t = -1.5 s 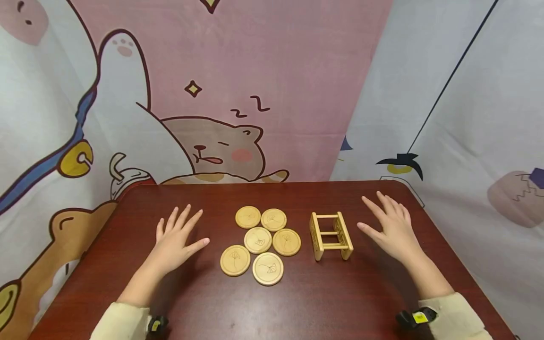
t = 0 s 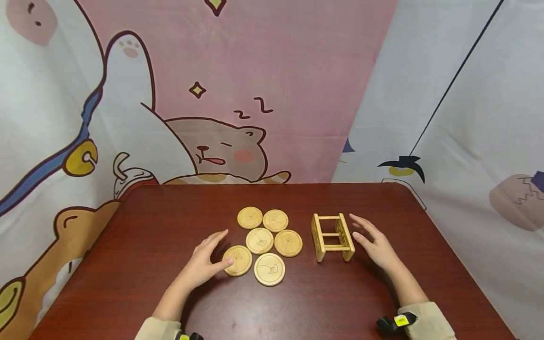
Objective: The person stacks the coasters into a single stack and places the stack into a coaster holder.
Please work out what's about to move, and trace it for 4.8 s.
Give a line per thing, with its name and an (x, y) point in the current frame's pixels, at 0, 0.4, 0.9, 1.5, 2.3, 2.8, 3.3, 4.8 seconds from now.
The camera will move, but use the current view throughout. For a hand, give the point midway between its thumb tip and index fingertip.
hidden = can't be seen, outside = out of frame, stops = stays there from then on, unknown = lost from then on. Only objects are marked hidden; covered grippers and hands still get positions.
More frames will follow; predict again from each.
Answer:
round wooden coaster: (237, 261) (237, 261) (237, 261) (237, 260) (236, 261) (236, 260) (243, 261) (268, 268)
left hand: (236, 246) (238, 254) (240, 260) (242, 263) (241, 262) (241, 261) (248, 263) (273, 271)

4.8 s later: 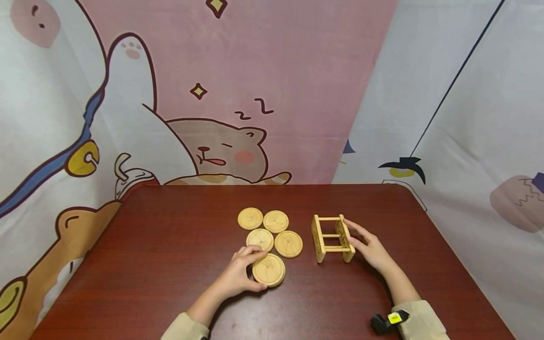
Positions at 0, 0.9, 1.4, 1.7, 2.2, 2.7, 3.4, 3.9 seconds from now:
left hand: (273, 271) (274, 272) (272, 264) (265, 252) (254, 236) (248, 224) (249, 220) (252, 219)

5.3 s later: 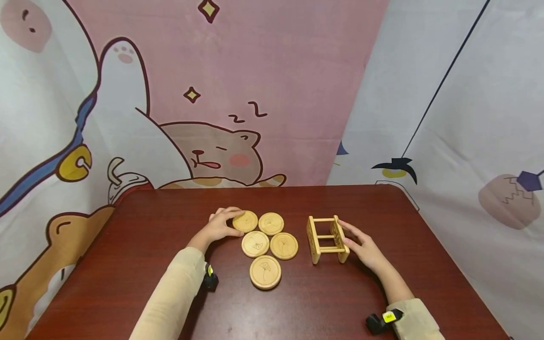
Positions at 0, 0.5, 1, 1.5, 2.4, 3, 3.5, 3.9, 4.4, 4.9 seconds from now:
round wooden coaster: (245, 221) (244, 220) (243, 221) (241, 223) (251, 238) (258, 252) (261, 262) (263, 267) stops
left hand: (249, 223) (248, 222) (247, 224) (246, 227) (257, 242) (263, 256) (266, 266) (268, 270) stops

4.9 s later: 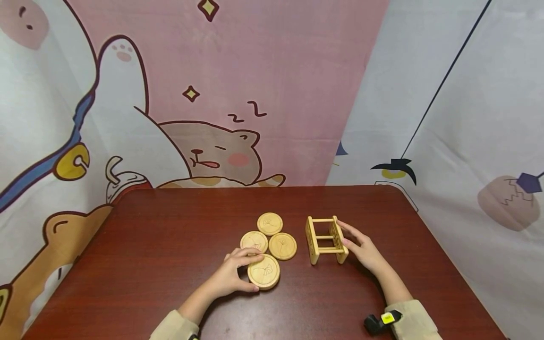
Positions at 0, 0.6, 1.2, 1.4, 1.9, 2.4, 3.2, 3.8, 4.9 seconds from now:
left hand: (268, 275) (267, 273) (256, 254) (254, 248) (255, 245) (256, 245) (258, 247) (255, 244) (254, 242)

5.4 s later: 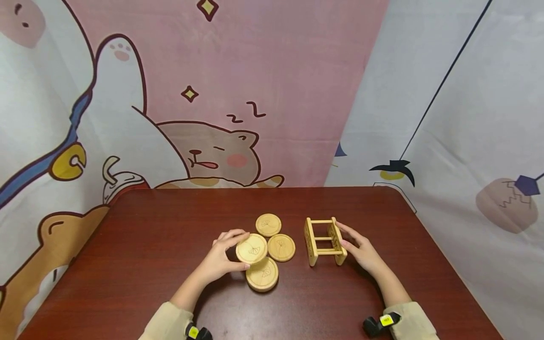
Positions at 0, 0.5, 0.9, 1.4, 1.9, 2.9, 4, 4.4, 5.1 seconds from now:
pale round wooden coaster: (252, 249) (255, 259) (258, 267) (260, 270) stops
left hand: (256, 252) (259, 263) (262, 269) (264, 272) (265, 274) (266, 274) (266, 248) (270, 237) (278, 239)

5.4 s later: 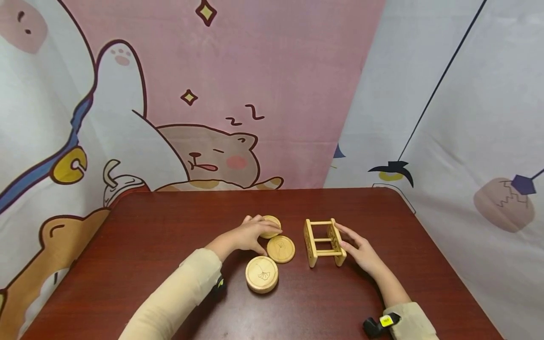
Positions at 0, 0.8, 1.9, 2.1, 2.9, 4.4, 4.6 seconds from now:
round wooden coaster: (280, 249) (281, 249) (280, 249) (281, 246) (281, 237) (269, 241) (266, 243)

